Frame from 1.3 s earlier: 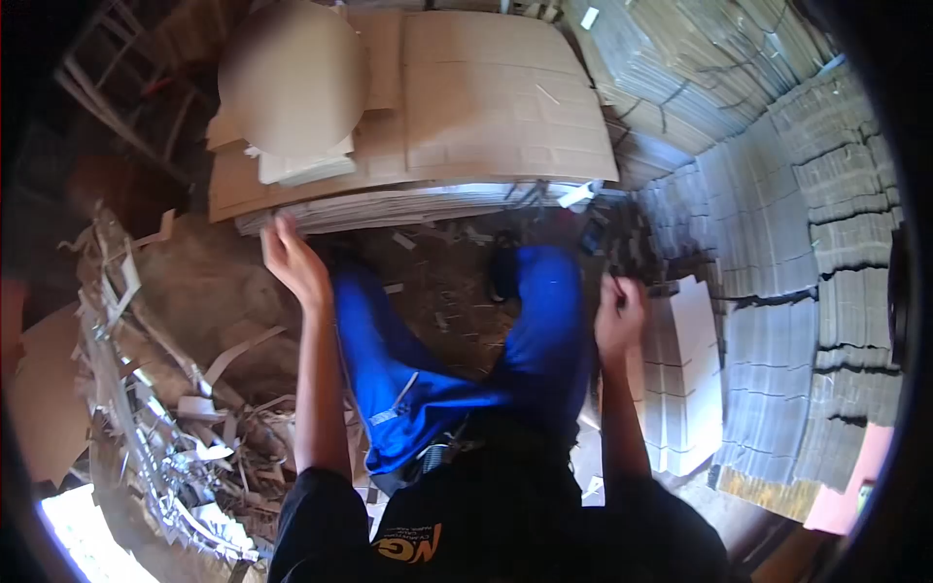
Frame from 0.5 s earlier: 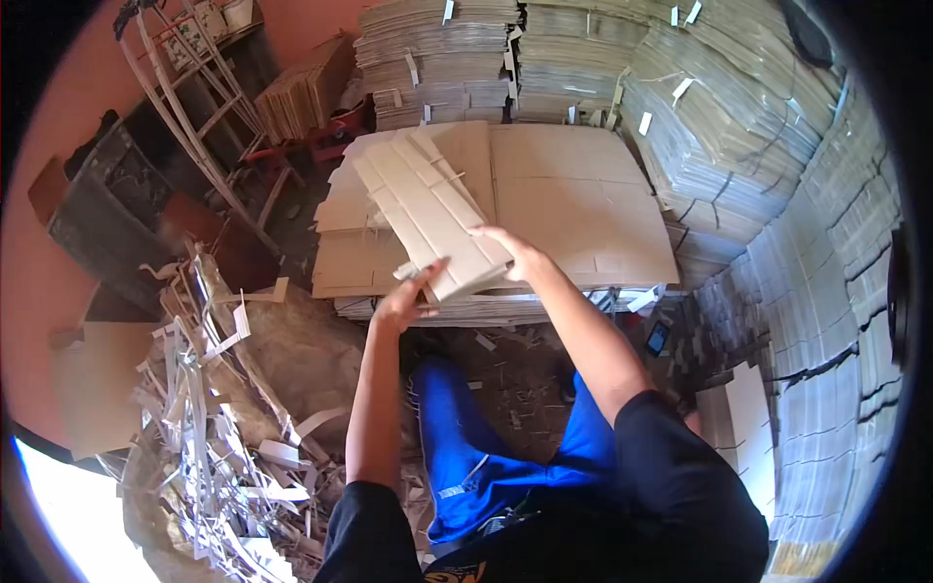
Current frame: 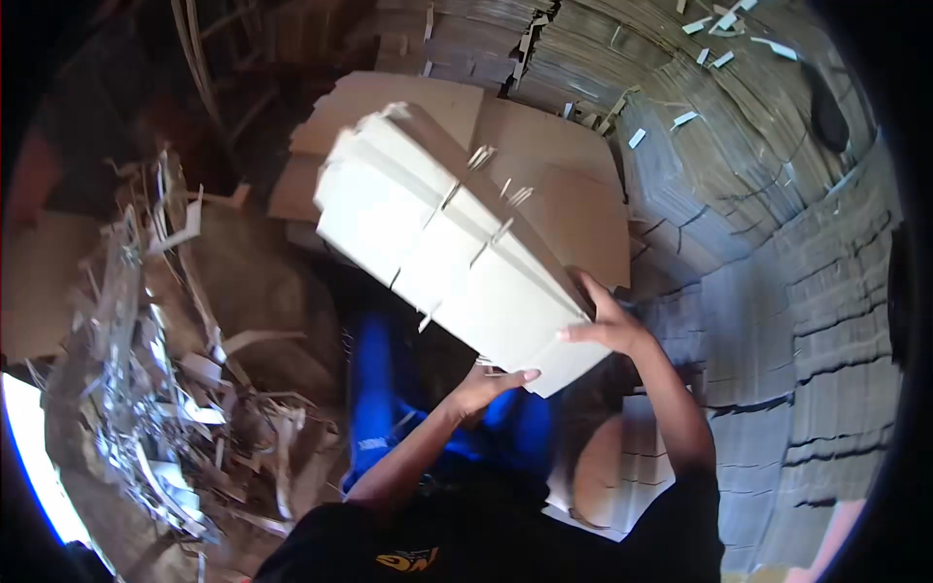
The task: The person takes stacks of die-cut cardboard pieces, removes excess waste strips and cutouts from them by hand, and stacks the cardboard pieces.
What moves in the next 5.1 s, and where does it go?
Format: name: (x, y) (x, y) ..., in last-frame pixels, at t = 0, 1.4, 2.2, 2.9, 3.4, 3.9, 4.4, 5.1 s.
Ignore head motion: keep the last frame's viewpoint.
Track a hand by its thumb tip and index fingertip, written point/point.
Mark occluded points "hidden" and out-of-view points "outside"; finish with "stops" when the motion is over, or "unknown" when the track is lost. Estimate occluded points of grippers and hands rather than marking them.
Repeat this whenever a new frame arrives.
stack of die-cut cardboard pieces: (459, 248) (449, 354) (464, 345) (488, 344) (495, 348) (482, 352) stops
bunch of cardboard waste strips: (516, 195) (516, 195) (516, 195) (516, 195) (516, 195) (516, 195) (516, 195) (549, 278)
left hand: (532, 373)/(529, 350) (435, 396)/(403, 319) (346, 318)/(340, 279) (381, 319)/(361, 288) (431, 394)/(412, 304) (431, 394)/(412, 311) unknown
right hand: (562, 334)/(558, 272) (550, 386)/(550, 314) (546, 395)/(562, 320) (593, 338)/(586, 333) (603, 325)/(627, 293) (510, 388)/(517, 364) (482, 343)/(487, 324) (533, 264)/(521, 281)

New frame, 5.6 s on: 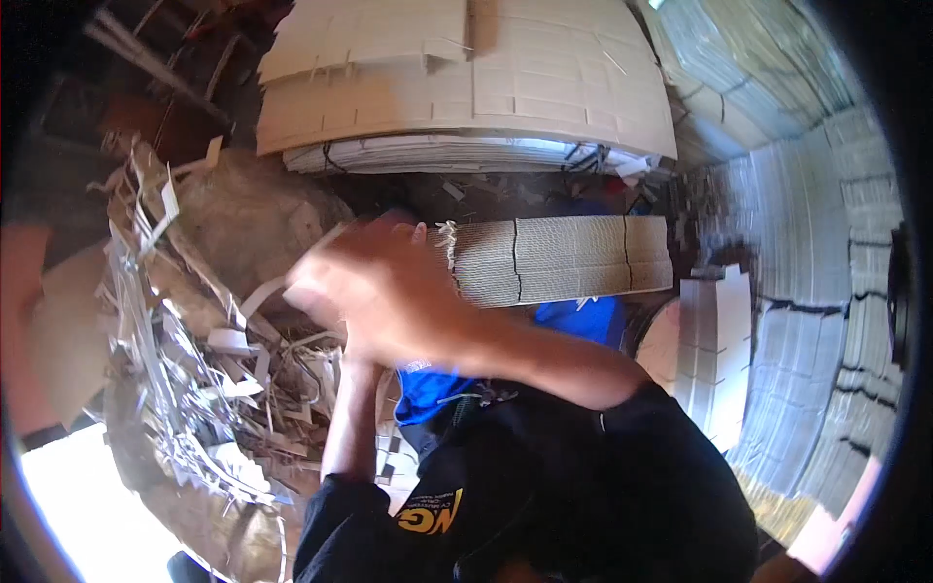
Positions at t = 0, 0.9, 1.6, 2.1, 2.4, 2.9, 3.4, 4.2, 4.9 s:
stack of die-cut cardboard pieces: (503, 262) (501, 273) (484, 281) (470, 271) (471, 270) (470, 276) (493, 277) (575, 233) (511, 218)
bunch of cardboard waste strips: (446, 239) (486, 186) hidden hidden hidden hidden hidden hidden hidden
left hand: (460, 310)/(417, 221) (467, 320)/(433, 234) (455, 314)/(422, 231) (463, 315)/(435, 228) (464, 315)/(433, 226) (465, 320)/(432, 232) (459, 295)/(443, 222) (490, 324)/(462, 201) (582, 288)/(582, 278)
right hand: (316, 312)/(302, 279) (472, 182)/(484, 197) (464, 275)/(452, 259) (471, 298)/(463, 289) (466, 303)/(460, 287) (476, 279)/(483, 270) (337, 417)/(318, 396) (531, 305)/(528, 232) (590, 281)/(589, 191)

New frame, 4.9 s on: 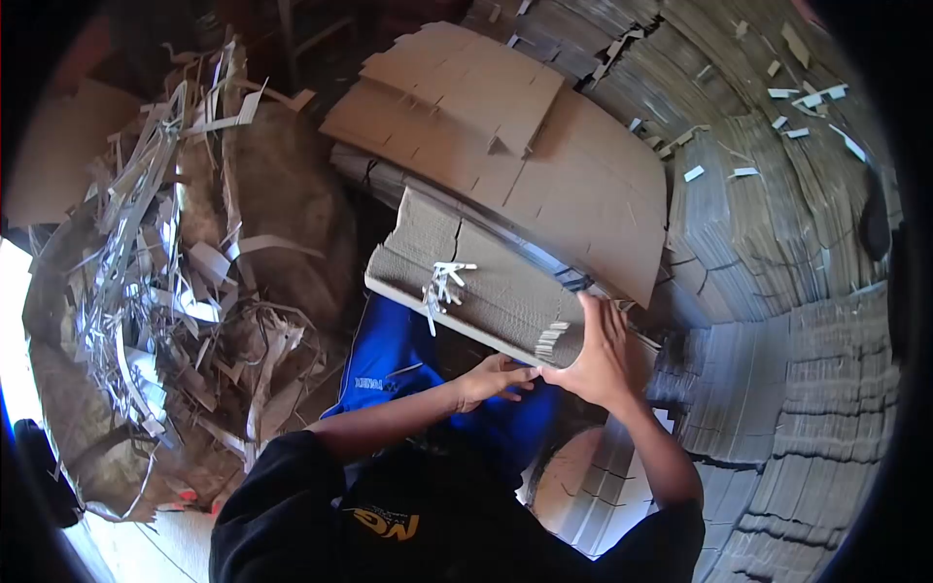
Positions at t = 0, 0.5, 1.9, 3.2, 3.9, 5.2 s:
stack of die-cut cardboard pieces: (507, 291) (471, 318) (526, 326) (534, 324) (520, 326) (511, 328)
left hand: (537, 372)/(537, 368) (484, 388)/(481, 385) (406, 226)/(416, 214) (400, 229)/(412, 211) (395, 237)/(403, 208) (505, 365)/(520, 282)
right hand: (552, 362)/(581, 292) (508, 374)/(539, 293) (661, 362)/(643, 318) (689, 375)/(666, 312) (658, 336)/(640, 315) (552, 362)/(558, 344)

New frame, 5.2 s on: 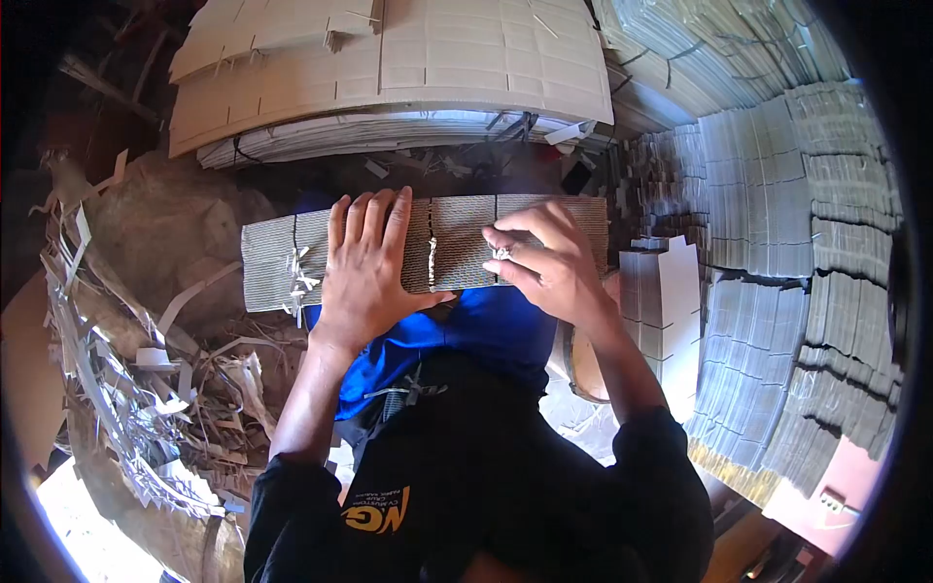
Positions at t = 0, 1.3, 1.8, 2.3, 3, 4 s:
stack of die-cut cardboard pieces: (426, 248) (419, 257) (421, 248) (425, 264) (411, 246) (408, 257)
bunch of cardboard waste strips: (432, 259) (432, 259) (436, 256) (508, 159) hidden hidden
bunch of cardboard waste strips: (299, 277) (299, 277) (299, 277) (299, 277) (310, 300) (152, 300)
left hand: (445, 290)/(404, 189) (434, 289)/(405, 199) (435, 279)/(409, 191) (448, 306)/(415, 213) (418, 269)/(403, 193) (438, 300)/(416, 227)
right hand: (501, 261)/(495, 239) (423, 296)/(424, 243) (437, 262)/(436, 255) (489, 165)/(484, 162) (322, 276)/(325, 267) (173, 315)/(181, 296)

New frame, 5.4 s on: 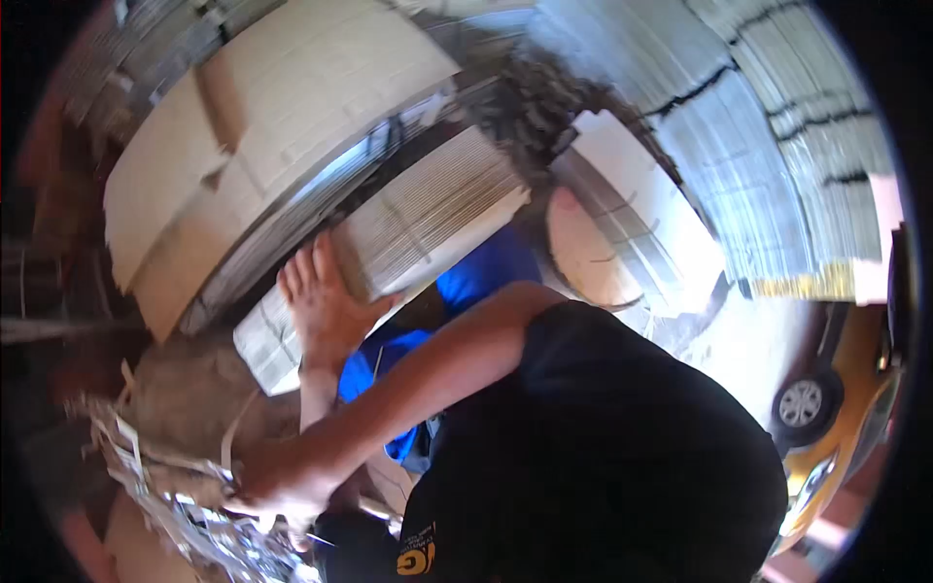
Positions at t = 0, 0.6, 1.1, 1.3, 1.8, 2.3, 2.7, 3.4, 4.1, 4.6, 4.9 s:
stack of die-cut cardboard pieces: (386, 248) (410, 249) (513, 131) (469, 52) (220, 275) (265, 395) (289, 352) (304, 338) (306, 332) (314, 276) (310, 268)
left hand: (395, 296)/(323, 230) (400, 318)/(344, 244) (418, 291)/(373, 190) (417, 273)/(382, 184) (153, 313)/(137, 261) (214, 375)/(228, 368) (181, 376)/(213, 376) (241, 413)/(230, 389) (199, 442)/(205, 441) (283, 402)/(254, 376) (245, 386)/(232, 366)
right hand: (278, 537)/(270, 497) (424, 311)/(414, 272) (462, 284)/(447, 198) (487, 252)/(514, 128) (422, 219)/(415, 101) (404, 285)/(331, 233) (410, 274)/(334, 213) (430, 269)/(372, 198) (437, 266)/(382, 185) (452, 235)/(403, 143) (454, 233)/(406, 136)

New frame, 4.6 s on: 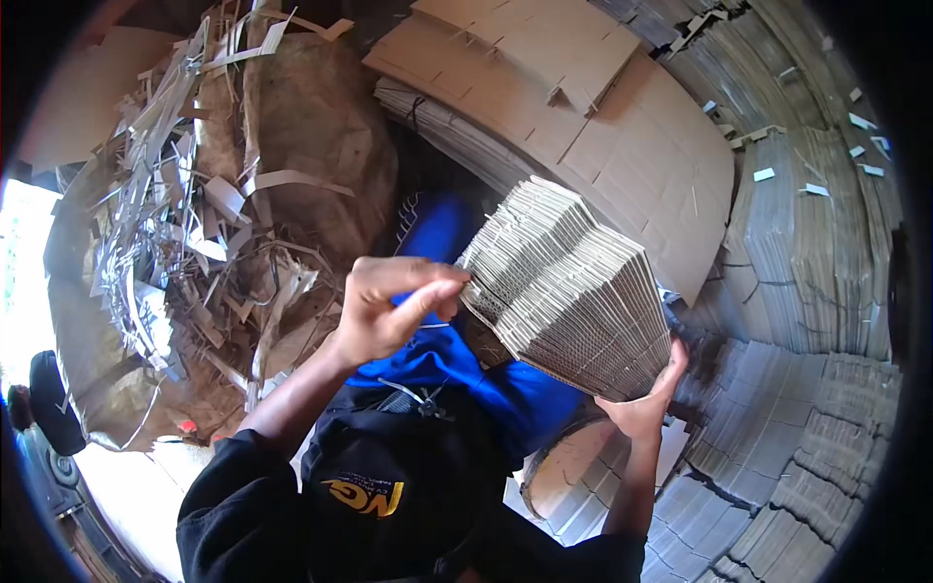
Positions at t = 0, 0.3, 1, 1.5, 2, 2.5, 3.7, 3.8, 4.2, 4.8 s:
stack of die-cut cardboard pieces: (566, 294) (574, 290) (574, 298) (722, 458) (679, 522) (678, 508) (684, 450) stops
stack of die-cut cardboard pieces: (532, 38) (532, 38) (532, 38) (532, 38) (532, 38) (532, 38) (532, 38) (532, 38) (529, 28) (525, 19)
left hand: (450, 308)/(466, 263) (445, 248)/(455, 219) (462, 275)/(461, 276) (497, 218)/(495, 218) (516, 244)/(505, 243) (511, 246)/(503, 246) (463, 213)/(454, 221) (461, 207)/(451, 214) (468, 203)/(449, 213) (471, 205)/(455, 212)
right hand: (599, 386)/(673, 334) (601, 386)/(678, 336) (597, 390)/(673, 340) (647, 472)/(720, 460) (644, 532)/(672, 545) (633, 525)/(658, 545) (630, 123)/(619, 130) (603, 78)/(598, 96) (581, 72)/(585, 92) (569, 52)/(567, 71)

